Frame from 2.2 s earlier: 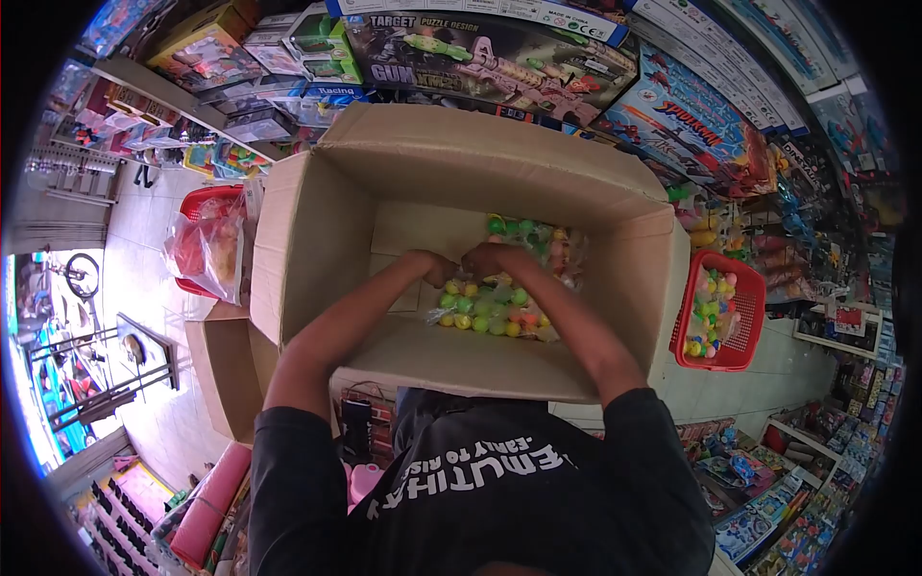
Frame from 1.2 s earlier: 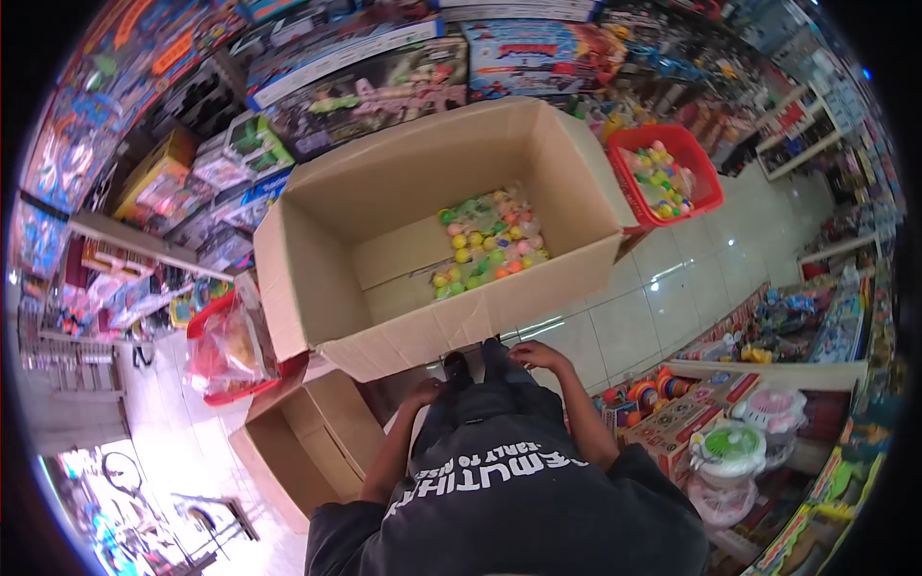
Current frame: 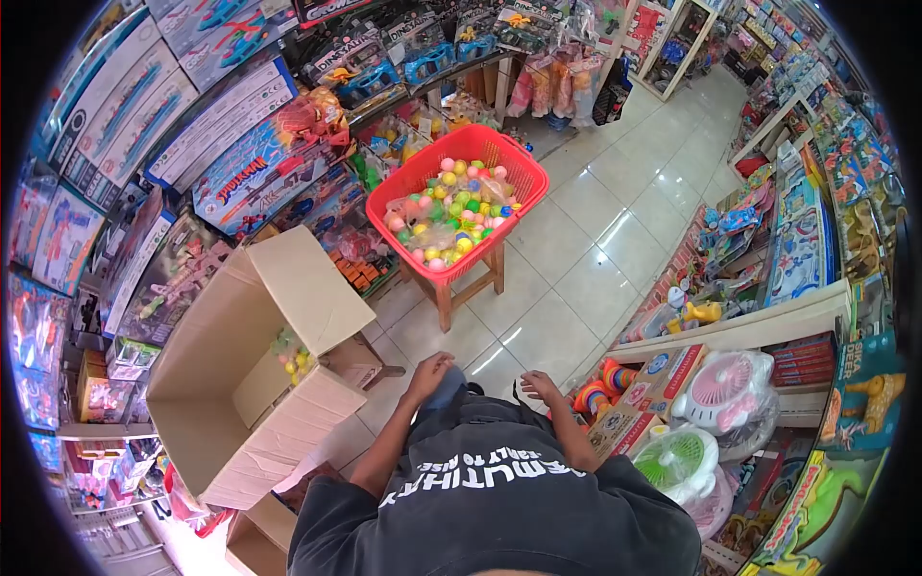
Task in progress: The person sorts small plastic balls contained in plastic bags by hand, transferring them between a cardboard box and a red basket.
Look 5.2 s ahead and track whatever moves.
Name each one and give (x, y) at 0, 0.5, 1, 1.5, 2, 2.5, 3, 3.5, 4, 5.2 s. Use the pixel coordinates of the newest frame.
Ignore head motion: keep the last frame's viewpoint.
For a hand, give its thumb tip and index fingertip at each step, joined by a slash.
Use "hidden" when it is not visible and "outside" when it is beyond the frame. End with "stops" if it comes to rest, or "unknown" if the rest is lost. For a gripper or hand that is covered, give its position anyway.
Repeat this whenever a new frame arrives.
bag of yellow balls: hidden (450, 226) (450, 226) (447, 232) (439, 239) (430, 262) (435, 267) (455, 259) (462, 262) (436, 314)
bag of lime green balls: hidden hidden hidden hidden hidden (459, 204) (466, 197) (468, 172) (475, 181) (476, 225)
left hand: (448, 362)/(450, 359) (450, 234)/(455, 229) (442, 181)/(436, 168) (444, 188)/(439, 182) (432, 183)/(427, 179) (413, 186)/(411, 181) (415, 200)/(413, 197) (432, 190)/(432, 190) (455, 186)/(458, 188) (450, 250)/(450, 246)
right hand: (522, 376)/(521, 378) (527, 277)/(519, 283) (472, 171)/(466, 175) (465, 192)/(454, 176) (465, 191)/(459, 182) (467, 206)/(455, 195) (468, 204)/(464, 194) (480, 173)/(468, 164) (478, 183)/(471, 174) (477, 212)/(472, 211)

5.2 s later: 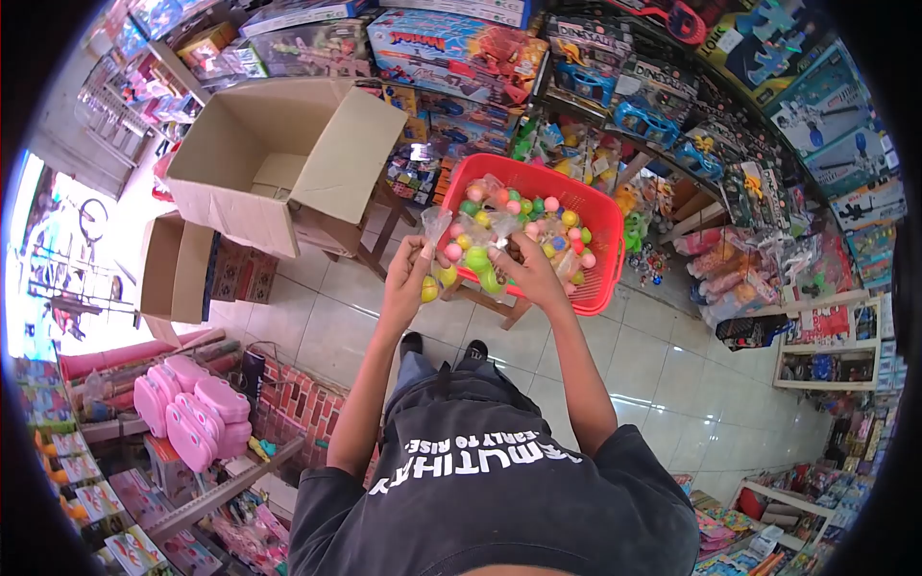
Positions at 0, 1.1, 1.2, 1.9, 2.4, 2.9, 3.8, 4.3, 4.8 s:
bag of yellow balls: (429, 279) (224, 278) (217, 272) (196, 152) (214, 139) (218, 139) (223, 142) (226, 137) (252, 143)
bag of lime green balls: (480, 261) (211, 258) (201, 251) (198, 142) (242, 111) (291, 172) hidden hidden hidden
left hand: (428, 248)/(437, 247) (222, 261)/(226, 243) (215, 255)/(219, 238) (202, 144)/(208, 137) (217, 123)/(223, 117) (224, 119)/(231, 127) (231, 122)/(237, 129) (231, 112)/(245, 115) (258, 117)/(273, 123)
right hand: (492, 254)/(495, 249) (209, 231)/(207, 226) (200, 220)/(198, 218) (202, 133)/(208, 120) (242, 103)/(248, 104) (284, 173)/(292, 173) (303, 197)/(301, 187) (280, 145)/(285, 145) (243, 135)/(254, 135)

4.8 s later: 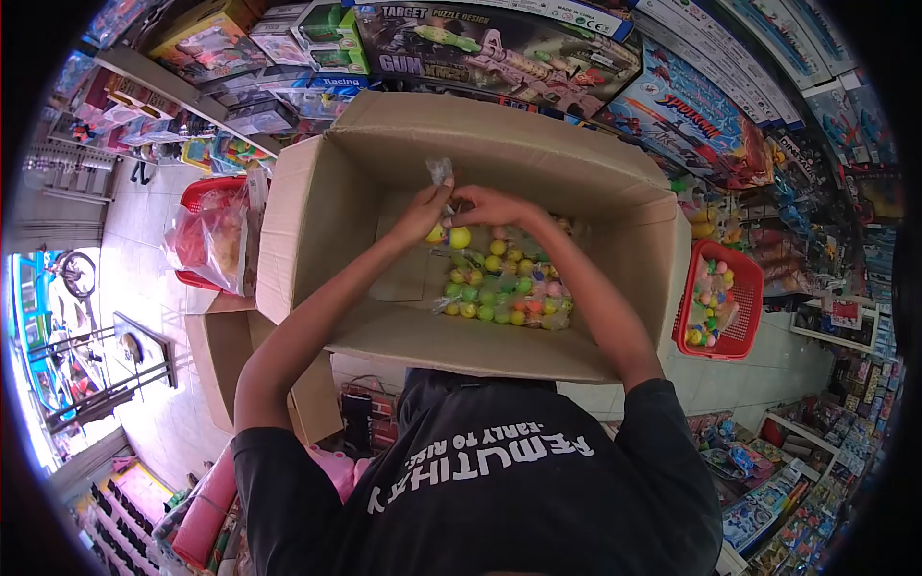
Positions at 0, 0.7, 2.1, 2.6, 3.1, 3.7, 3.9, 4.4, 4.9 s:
bag of yellow balls: (448, 228) (466, 234) (479, 243) (479, 243) (479, 243) hidden hidden hidden hidden
left hand: (451, 180)/(457, 179) (456, 237)/(464, 231) (450, 255)/(458, 246) (470, 431)/(481, 416) (454, 381)/(459, 378) (487, 384)/(482, 381) (527, 375)/(525, 372) (617, 383)/(617, 380) (721, 341)/(726, 334)
right hand: (446, 224)/(445, 210) (472, 245)/(469, 229) (511, 246)/(511, 236) (575, 436)/(564, 428) (525, 397)/(525, 389) (566, 402)/(566, 402) (588, 401)/(586, 399) (636, 413)/(631, 413) (710, 375)/(702, 374)

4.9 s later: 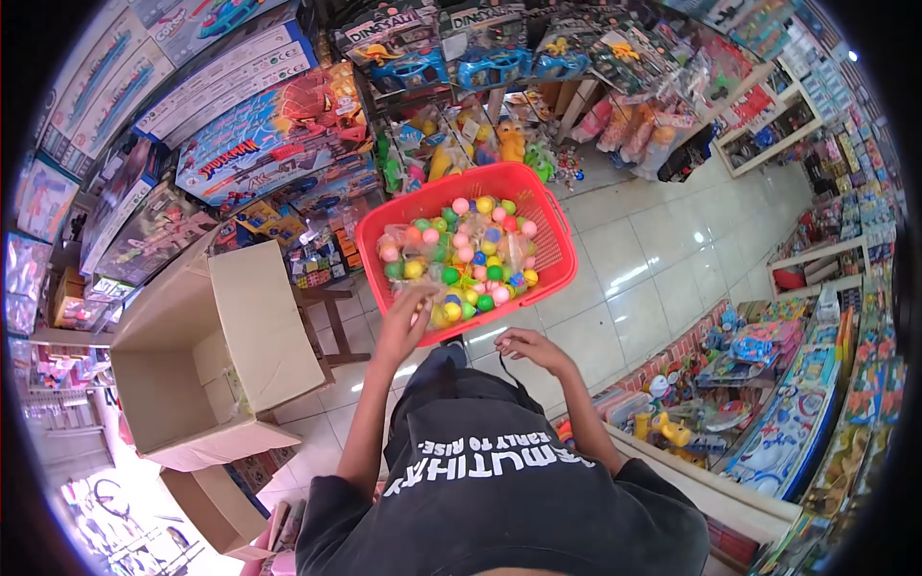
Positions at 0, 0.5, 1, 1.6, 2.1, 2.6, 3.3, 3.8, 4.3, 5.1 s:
bag of dark green balls: hidden hidden (440, 242) (440, 242) (440, 242) (451, 238) (456, 242) (433, 252) (430, 249) (376, 267)
left hand: (431, 308)/(435, 293) (429, 258)/(435, 238) (418, 261)/(422, 246) (426, 267)/(433, 250) (427, 269)/(431, 259) (426, 265)/(429, 241) (432, 249)/(432, 239) (429, 252)/(429, 246) (427, 255)/(415, 234) (370, 275)/(375, 265)
right hand: (506, 341)/(500, 345) (445, 262)/(447, 234) (439, 261)/(437, 236) (449, 257)/(445, 236) (450, 258)/(446, 243) (456, 231)/(461, 229) (468, 225)/(461, 229) (439, 267)/(433, 252) (434, 242)/(439, 236) (394, 238)/(390, 225)

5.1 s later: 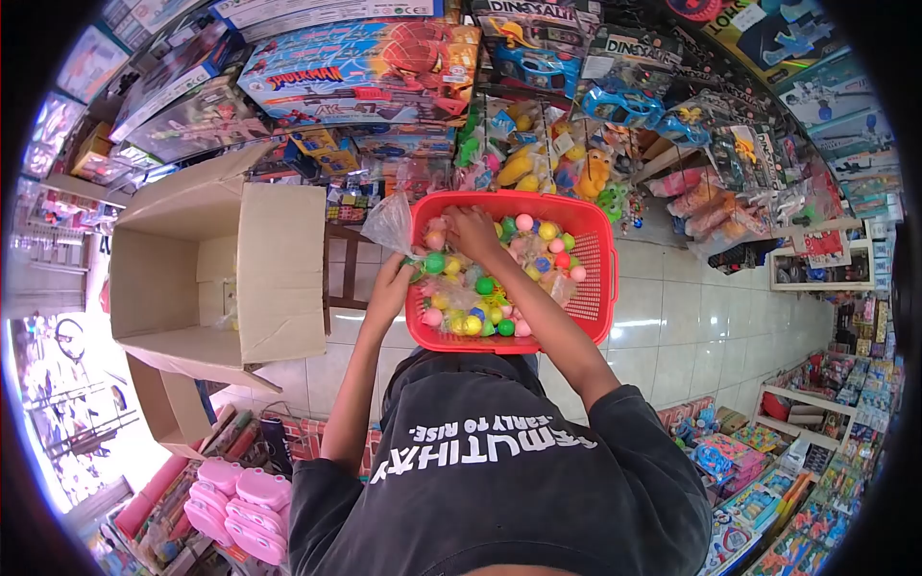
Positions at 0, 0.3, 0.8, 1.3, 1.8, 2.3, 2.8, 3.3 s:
bag of dark green balls: (421, 259) (413, 262) (421, 250) (443, 270) (434, 362) (355, 407) (225, 433) (165, 419)
bag of pink and peach balls: (435, 235) (439, 235) (471, 255) (479, 302) (470, 382) (385, 429) (244, 458) (177, 433)
left hand: (412, 266)/(420, 255) (406, 259)/(414, 263) (414, 242)/(424, 245) (461, 276)/(473, 267) (462, 381)/(465, 362) (374, 419)/(400, 406) (233, 442)/(259, 439) (163, 423)/(168, 413)
right hand: (448, 229)/(449, 214) (457, 225)/(456, 213) (492, 236)/(491, 232) (496, 276)/(497, 272) (480, 386)/(467, 352) (406, 432)/(398, 407) (253, 461)/(242, 443) (185, 439)/(178, 417)

